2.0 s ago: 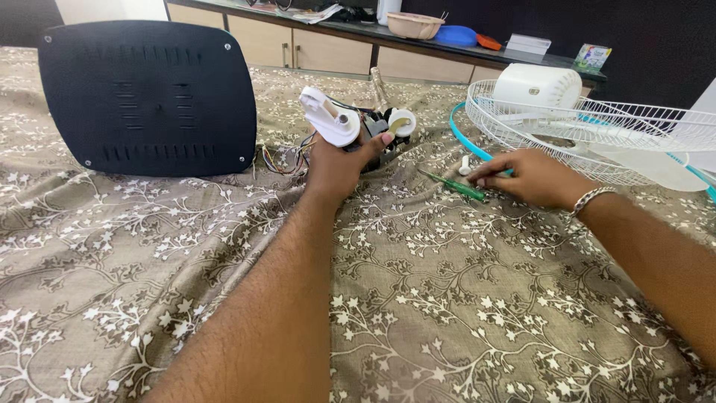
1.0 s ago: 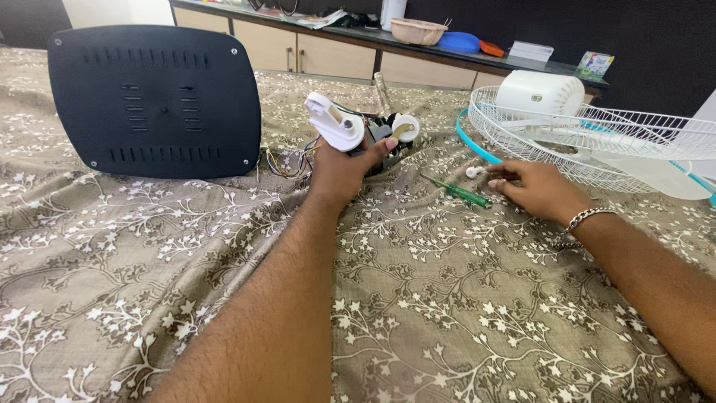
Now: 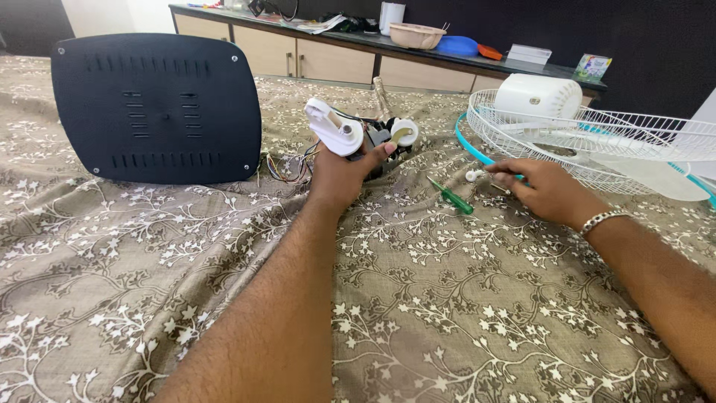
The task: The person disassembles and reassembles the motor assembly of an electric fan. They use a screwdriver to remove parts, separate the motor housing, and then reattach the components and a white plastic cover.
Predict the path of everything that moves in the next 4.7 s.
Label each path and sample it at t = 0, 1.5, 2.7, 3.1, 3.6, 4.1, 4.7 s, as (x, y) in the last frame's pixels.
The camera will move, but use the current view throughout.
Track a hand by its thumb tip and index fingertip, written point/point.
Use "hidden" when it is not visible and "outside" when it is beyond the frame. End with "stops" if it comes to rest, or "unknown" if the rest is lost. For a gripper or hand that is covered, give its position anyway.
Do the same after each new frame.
fan motor assembly with white bracket: (373, 135) (377, 135) (328, 79) (356, 91) (374, 114) (395, 133) (386, 142)
yellowish metal link arm: (401, 134) (409, 141) (355, 68) (387, 86) (402, 108) (424, 134) (416, 144)
left hand: (391, 150)/(361, 143) (405, 158)/(376, 146) (356, 84)/(306, 83) (384, 104)/(358, 108) (402, 125)/(375, 129) (426, 149)/(396, 142) (414, 158)/(387, 146)
right hand: (498, 182)/(488, 175) (446, 186)/(440, 170) (407, 195)/(400, 186) (423, 164)/(421, 169) (434, 163)/(424, 150) (518, 146)/(514, 117) (545, 183)/(526, 184)

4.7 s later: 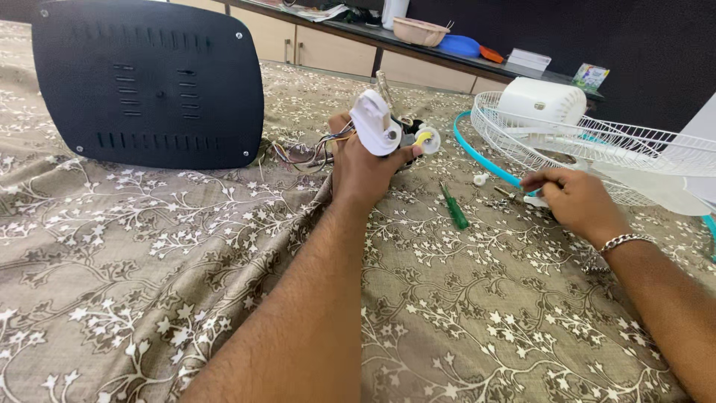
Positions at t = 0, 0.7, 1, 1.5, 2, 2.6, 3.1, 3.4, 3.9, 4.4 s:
fan motor assembly with white bracket: (392, 134) (393, 134) (392, 133) (389, 132) (383, 127) stops
yellowish metal link arm: (422, 139) (420, 140) (420, 137) (417, 136) (413, 127) stops
left hand: (420, 153)/(392, 138) (416, 154)/(387, 133) (416, 153)/(388, 138) (413, 150)/(386, 141) (407, 143)/(382, 132) (405, 142)/(381, 130) (402, 143)/(374, 124) (403, 141)/(365, 121) (402, 143)/(379, 131) (402, 146)/(379, 129)
right hand: (544, 187)/(524, 187) (505, 200)/(498, 194) (534, 186)/(522, 182) (538, 190)/(515, 188) (525, 202)/(512, 193) (527, 189)/(539, 187) (570, 172)/(549, 168) (573, 169)/(560, 173) (549, 202)/(537, 195) (527, 190)/(545, 174)

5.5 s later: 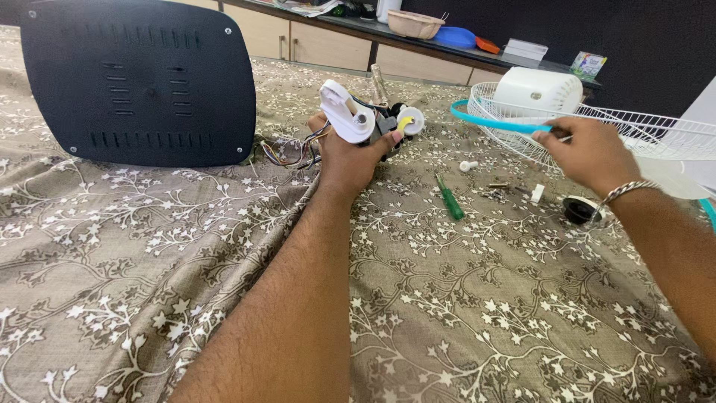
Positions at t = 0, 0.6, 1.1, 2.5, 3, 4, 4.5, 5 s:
fan motor assembly with white bracket: (374, 121) (375, 121) (376, 122) (378, 125) (378, 124) (379, 124) (384, 127) (387, 128)
turquoise plastic guard ring: (475, 120) (469, 137) (461, 143) stops
yellowish metal link arm: (404, 122) (405, 122) (406, 126) (410, 131) (409, 130) (409, 130) (414, 139) (417, 141)
left hand: (399, 141)/(374, 124) (399, 139)/(373, 122) (403, 143)/(376, 124) (406, 151)/(382, 128) (408, 148)/(381, 125) (406, 149)/(377, 126) (409, 158)/(381, 127) (410, 163)/(382, 127)
right hand: (536, 137)/(547, 136) (528, 180)/(532, 168) (490, 160)/(497, 160) (506, 181)/(504, 177) (502, 186)/(501, 183) (483, 186)/(484, 182) (451, 195)/(442, 186) (431, 196)/(429, 140)

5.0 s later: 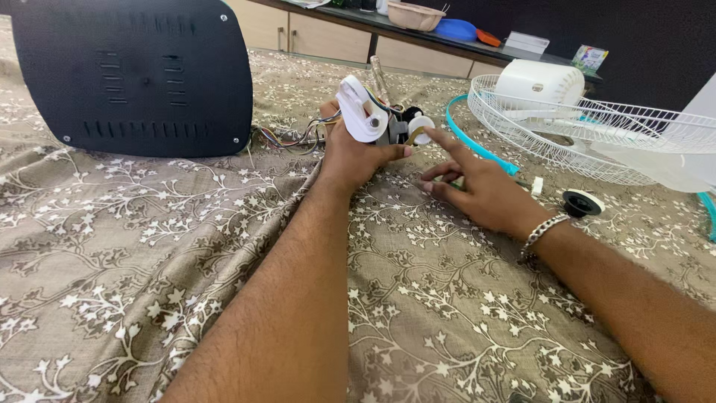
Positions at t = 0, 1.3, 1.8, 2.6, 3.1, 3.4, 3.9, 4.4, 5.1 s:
fan motor assembly with white bracket: (386, 121) (377, 130) (368, 134) (366, 132) (370, 132) (370, 131) (374, 129) (375, 128) (370, 123)
yellowish metal link arm: (416, 134) (398, 174) (398, 174) (398, 174) (398, 174) (398, 174) (398, 174) (398, 174) (378, 182)
left hand: (409, 156)/(381, 120) (381, 108)/(338, 109) (357, 101)/(316, 115) (351, 103)/(301, 125) (351, 101)/(321, 117) (354, 106)/(323, 114) (380, 114)/(351, 112) (393, 119)/(315, 112) (389, 119)/(320, 117)
right hand: (430, 190)/(428, 133) (427, 178)/(437, 150) (424, 186)/(420, 150) (418, 203)/(416, 148) (418, 202)/(421, 141) (418, 202)/(425, 140) (418, 200)/(433, 141) (424, 182)/(437, 168) (381, 202)/(364, 188)

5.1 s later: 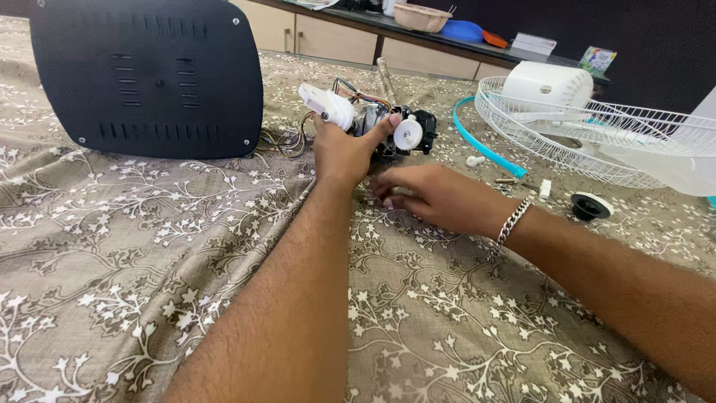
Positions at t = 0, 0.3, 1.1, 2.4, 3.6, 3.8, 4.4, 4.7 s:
small white plastic knob: (475, 161) (475, 161) (475, 161) (475, 161) (475, 161) (480, 166) (432, 138) (427, 140)
left hand: (397, 121)/(328, 120) (396, 122)/(328, 117) (396, 121)/(327, 117) (391, 122)/(327, 109) (343, 108)/(303, 107) (330, 123)/(306, 128) (426, 159)/(354, 130) (386, 163)/(354, 121)
right hand: (389, 205)/(372, 190) (416, 201)/(402, 196) (518, 155)/(514, 153) (484, 155)/(484, 153) (481, 172)/(466, 151) (479, 173)/(468, 159) (448, 126)/(446, 124) (438, 129)/(430, 136)

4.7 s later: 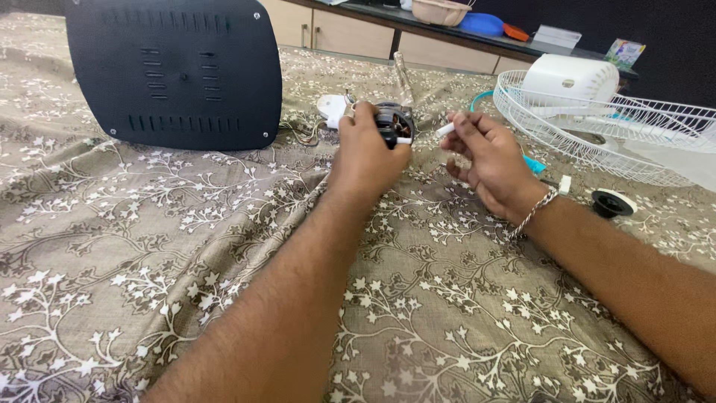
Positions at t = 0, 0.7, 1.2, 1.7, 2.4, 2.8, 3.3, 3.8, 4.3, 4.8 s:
small white plastic knob: (446, 129) (433, 145) (430, 149) (434, 144) (439, 143) (434, 146) (437, 147) (436, 142) stops
left hand: (403, 154)/(372, 112) (411, 160)/(390, 113) (414, 158)/(386, 117) (374, 144)/(380, 124) (374, 145)/(373, 124) (377, 146)/(366, 122) (376, 145)/(362, 121) stops
right hand: (457, 121)/(448, 127) (444, 150)/(442, 149) (443, 154)/(436, 150) (439, 151)/(426, 135) (451, 151)/(440, 140) (455, 145)/(446, 149) (459, 145)/(446, 139) (458, 142)/(444, 139) (456, 147)/(444, 141) (452, 146)/(440, 136)

